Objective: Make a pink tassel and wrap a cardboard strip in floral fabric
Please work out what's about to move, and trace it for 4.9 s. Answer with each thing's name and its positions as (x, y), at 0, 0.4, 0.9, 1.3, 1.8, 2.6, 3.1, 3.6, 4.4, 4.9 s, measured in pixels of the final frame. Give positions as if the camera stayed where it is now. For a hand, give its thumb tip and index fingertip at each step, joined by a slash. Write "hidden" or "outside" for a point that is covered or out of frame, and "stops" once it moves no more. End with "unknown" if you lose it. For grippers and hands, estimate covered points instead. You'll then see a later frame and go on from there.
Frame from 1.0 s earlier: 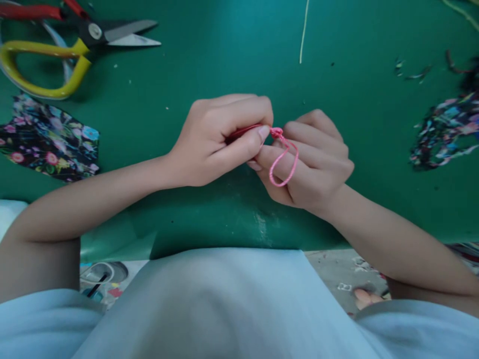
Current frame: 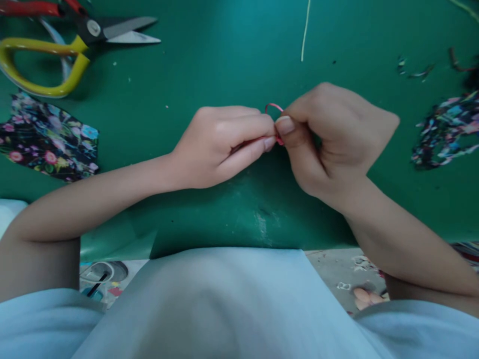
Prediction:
pink tassel: (278, 138) (282, 135) (280, 134) (282, 150) (283, 175) (251, 60) (232, 49) (248, 87) (261, 108) (262, 107)
left hand: (278, 139)/(263, 155) (280, 138)/(282, 140) (282, 124)/(271, 138) (272, 141)/(281, 144) (272, 164)/(266, 161) (278, 35)/(258, 78) (235, 14)/(239, 64) (252, 51)/(252, 95) (271, 80)/(262, 120) (268, 86)/(263, 119)
right hand: (285, 110)/(279, 142) (280, 110)/(284, 141) (270, 124)/(284, 156) (266, 144)/(284, 170) (261, 176)/(276, 189) unknown

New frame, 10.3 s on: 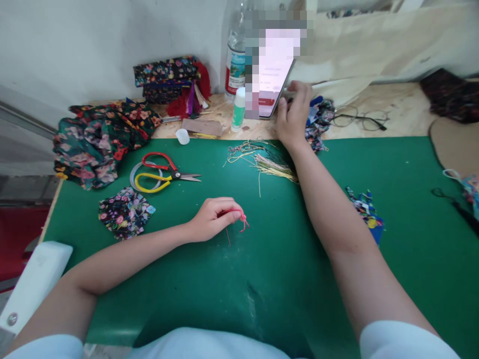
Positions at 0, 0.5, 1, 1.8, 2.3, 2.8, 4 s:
pink tassel: (242, 216) (242, 217) (243, 217) (243, 217) (242, 217) (241, 216) (239, 202)
left hand: (245, 211)/(244, 221) (244, 212)/(244, 221) (245, 211)/(244, 221) (245, 211)/(244, 221) (244, 211)/(244, 221) (245, 210)/(243, 219) (240, 202)/(240, 212)
right hand: (280, 99)/(281, 82) (277, 96)/(273, 84) (267, 106)/(268, 90) (273, 103)/(265, 105) (273, 105)/(264, 110) (295, 58)/(290, 88) (245, 206)/(243, 220)

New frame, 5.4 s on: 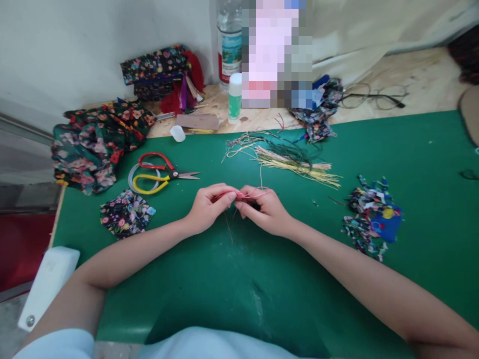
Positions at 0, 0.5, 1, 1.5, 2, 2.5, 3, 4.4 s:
right hand: (234, 202)/(240, 211) (235, 205)/(235, 195) (236, 199)/(240, 196) (235, 201)/(239, 209) (242, 206)/(232, 208) (243, 204)/(233, 206) (246, 197)/(241, 201) (238, 199)/(239, 206)

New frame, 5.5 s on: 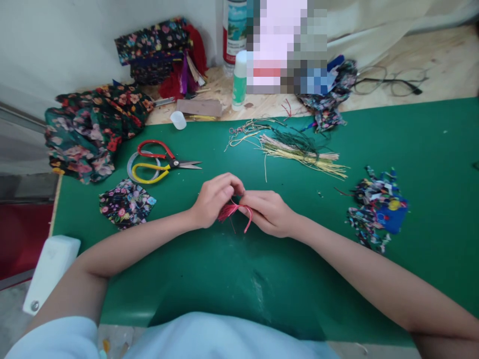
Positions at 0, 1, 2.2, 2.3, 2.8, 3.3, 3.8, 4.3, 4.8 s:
pink tassel: (234, 208) (246, 203) (242, 192) (244, 193) (245, 193) (248, 196) (249, 199) stops
left hand: (234, 185)/(240, 193) (247, 197)/(240, 214) (242, 191)/(235, 204) (243, 193)/(238, 204) (246, 195)/(240, 205) (248, 197)/(246, 207) (249, 198)/(247, 204) (243, 200)/(242, 202) (245, 196)/(238, 197)
right hand: (240, 208)/(245, 217) (246, 203)/(249, 212) (244, 195)/(243, 201) (246, 194)/(246, 203) (247, 185)/(249, 189) (248, 191)/(251, 195) (248, 187)/(252, 200) (243, 189)/(254, 205) (240, 187)/(250, 198)

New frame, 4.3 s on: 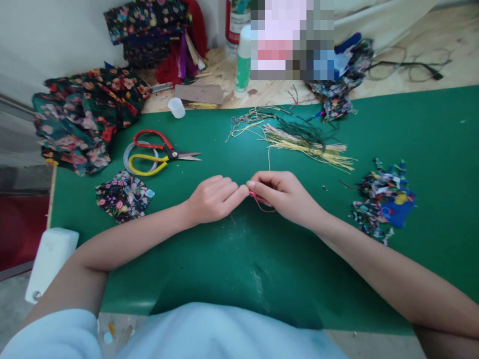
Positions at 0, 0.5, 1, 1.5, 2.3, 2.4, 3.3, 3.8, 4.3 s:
pink tassel: (252, 194) (250, 193) (243, 189) (246, 196) (246, 193) (245, 192) (246, 190) stops
left hand: (245, 193)/(244, 195) (247, 189)/(239, 190) (249, 202)/(244, 176) (249, 197)/(241, 195) (251, 197)/(244, 199) (250, 197)/(244, 198) (248, 191)/(248, 195) (249, 190)/(248, 191) (248, 187)/(247, 189)
right hand: (244, 181)/(255, 198) (242, 180)/(251, 191) (250, 183)/(253, 192) (246, 193)/(249, 203) (244, 189)/(248, 194) (244, 189)/(248, 193) (247, 188)/(249, 197) (248, 185)/(250, 190) (247, 182)/(250, 191)

